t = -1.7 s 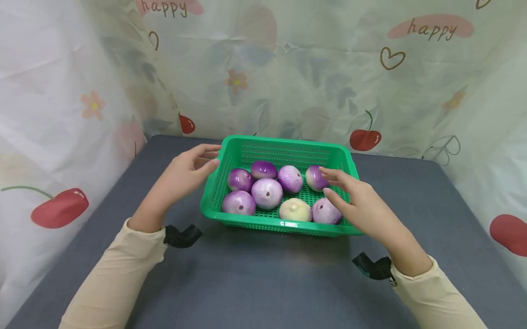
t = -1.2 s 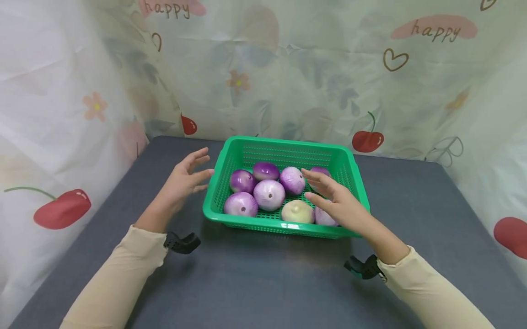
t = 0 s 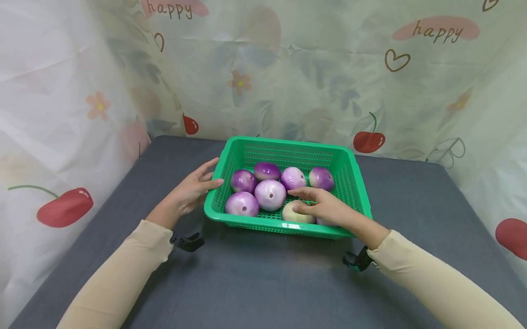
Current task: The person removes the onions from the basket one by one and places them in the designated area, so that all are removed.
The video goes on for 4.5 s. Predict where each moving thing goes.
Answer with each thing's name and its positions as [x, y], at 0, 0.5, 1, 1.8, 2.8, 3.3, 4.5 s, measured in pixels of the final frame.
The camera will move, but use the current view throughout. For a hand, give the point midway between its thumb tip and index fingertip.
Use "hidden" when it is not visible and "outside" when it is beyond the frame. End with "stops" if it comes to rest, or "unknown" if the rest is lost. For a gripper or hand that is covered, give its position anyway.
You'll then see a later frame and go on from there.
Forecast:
cream and purple onion: [298, 213] [295, 212] [292, 213] [294, 210] [381, 147] [386, 166] [379, 184]
right hand: [289, 199] [288, 206] [284, 211] [287, 206] [376, 145] [381, 160] [372, 177]

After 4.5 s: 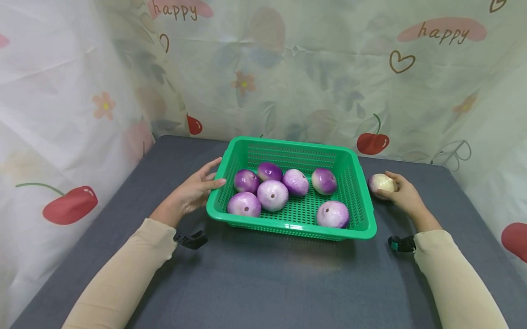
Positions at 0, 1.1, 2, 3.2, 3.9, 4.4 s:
flattish purple onion: [333, 215] [333, 215] [333, 215] [333, 215] [325, 216] [311, 217]
right hand: [376, 179] [375, 178] [385, 163] [320, 185] [311, 200] [306, 213]

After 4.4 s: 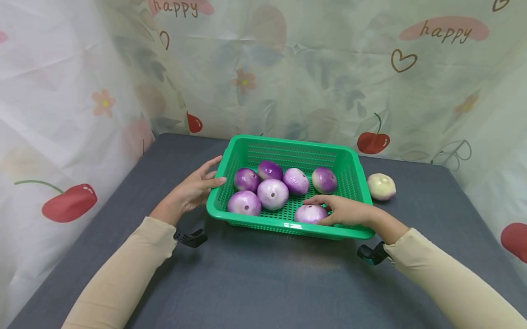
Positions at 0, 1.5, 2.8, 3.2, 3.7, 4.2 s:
flattish purple onion: [311, 216] [378, 170] [417, 172] [418, 178] [415, 187] [411, 189]
right hand: [306, 211] [375, 167] [412, 167] [413, 173] [411, 183] [406, 184]

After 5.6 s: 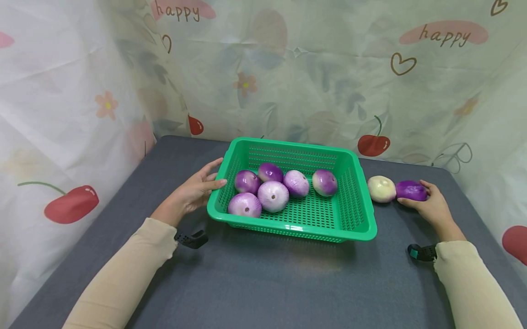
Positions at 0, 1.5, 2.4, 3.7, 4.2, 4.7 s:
pointed purple onion: [296, 184] [296, 184] [296, 184] [297, 179] [323, 144] [382, 136]
right hand: [405, 187] [368, 131] [293, 154] [289, 178] [320, 141] [381, 133]

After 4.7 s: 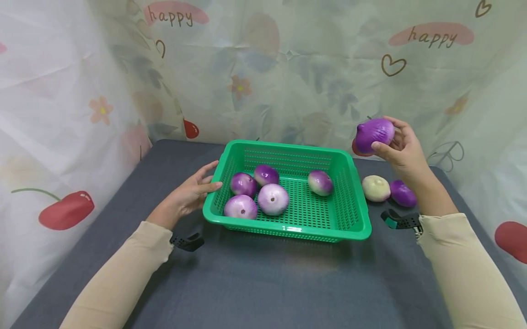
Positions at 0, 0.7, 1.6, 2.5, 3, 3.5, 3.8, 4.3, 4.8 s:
pointed purple onion: [375, 136] [431, 158] [449, 190] [437, 196] [436, 196] hidden hidden hidden [438, 196]
right hand: [374, 133] [426, 157] [445, 189] [436, 196] [436, 197] unknown

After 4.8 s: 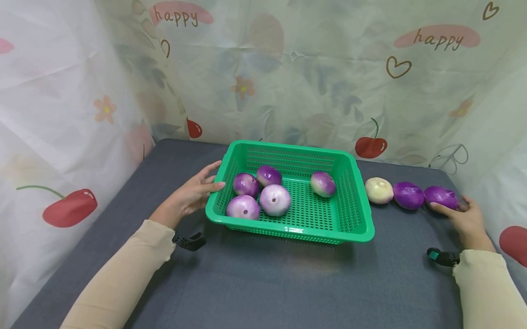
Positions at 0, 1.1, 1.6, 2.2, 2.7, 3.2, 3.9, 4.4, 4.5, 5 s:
large round pale purple onion: [275, 200] [275, 200] [275, 200] [275, 200] [274, 205] [275, 198] [321, 154] [367, 162] [377, 165] [393, 177]
right hand: [444, 197] [341, 123] [280, 147] [267, 180] [270, 199] [272, 195] [316, 153] [360, 159] [370, 160] [393, 167]

